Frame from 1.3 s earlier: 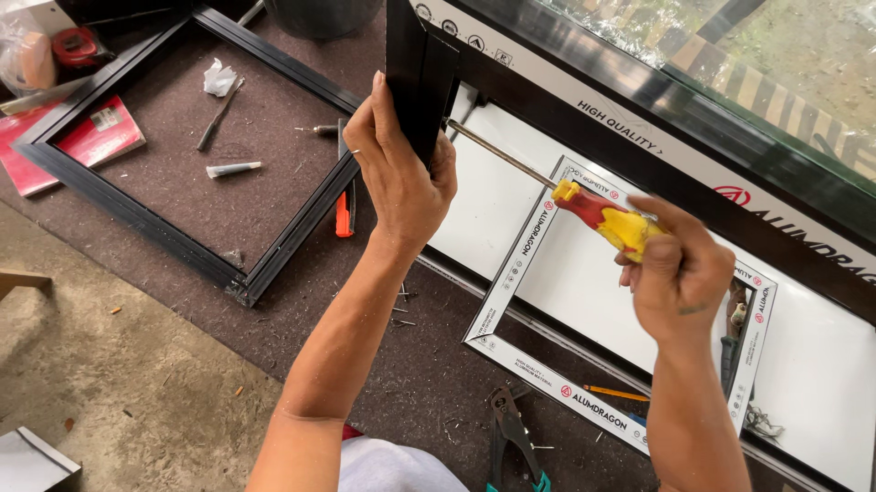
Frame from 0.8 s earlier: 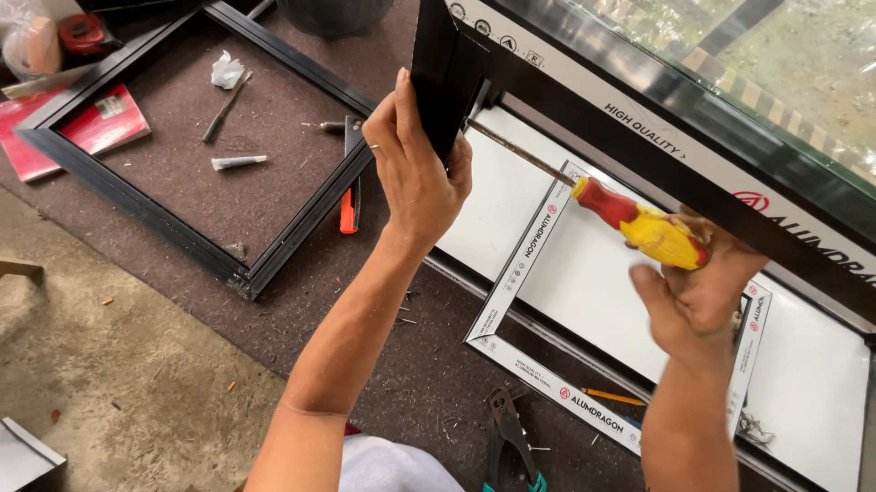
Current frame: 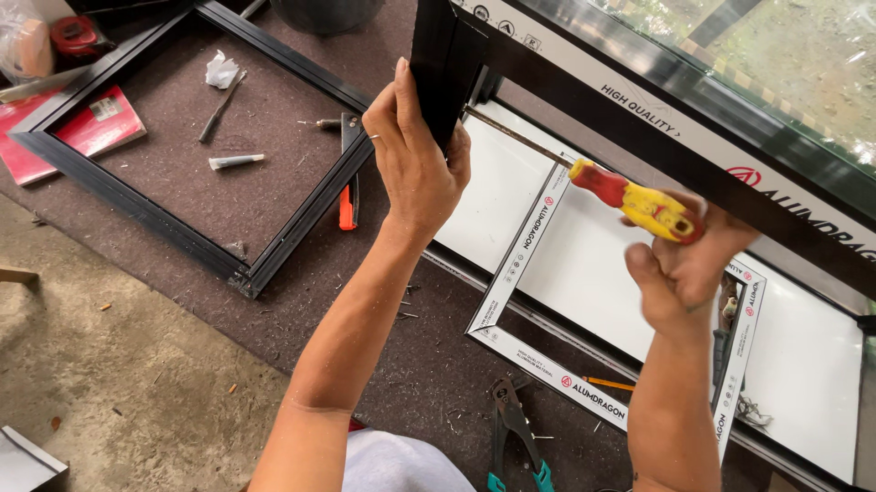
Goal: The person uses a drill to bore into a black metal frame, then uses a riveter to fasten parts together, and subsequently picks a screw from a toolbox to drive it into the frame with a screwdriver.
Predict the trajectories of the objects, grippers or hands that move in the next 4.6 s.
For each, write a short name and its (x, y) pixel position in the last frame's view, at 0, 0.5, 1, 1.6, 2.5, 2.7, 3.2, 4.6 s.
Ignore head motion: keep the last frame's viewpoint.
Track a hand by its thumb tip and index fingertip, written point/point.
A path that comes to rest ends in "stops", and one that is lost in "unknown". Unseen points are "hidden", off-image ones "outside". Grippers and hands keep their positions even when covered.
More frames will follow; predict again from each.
red and yellow screwdriver: (597, 180) (590, 178) (597, 178) (581, 176) (583, 172) (589, 170) (583, 163) (565, 170)
right hand: (661, 221)/(686, 192) (659, 211)/(700, 175) (666, 224)/(700, 186) (669, 216)/(673, 178) (653, 221)/(711, 177) (644, 210)/(689, 170) (659, 198)/(666, 160) (629, 203)/(634, 184)

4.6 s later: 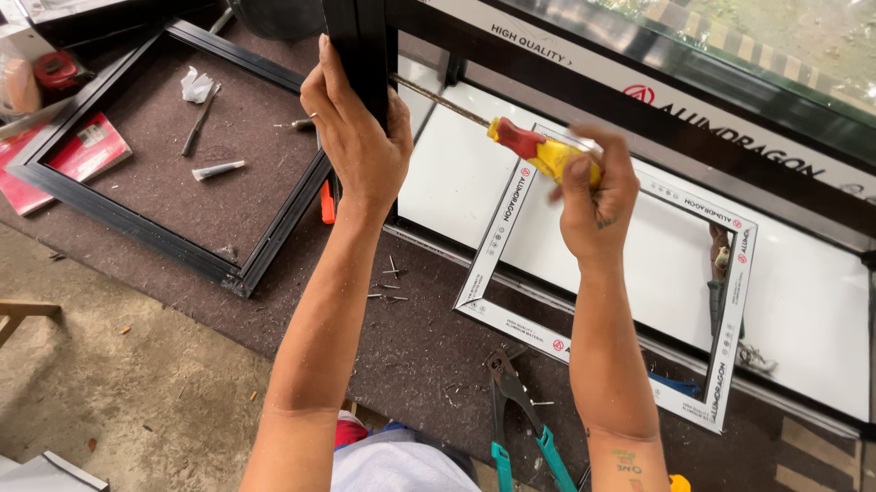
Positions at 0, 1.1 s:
red and yellow screwdriver: (512, 137) (412, 340)
left hand: (385, 89)/(325, 48) (283, 398)/(293, 384)
right hand: (568, 160)/(576, 143) (426, 425)/(447, 427)

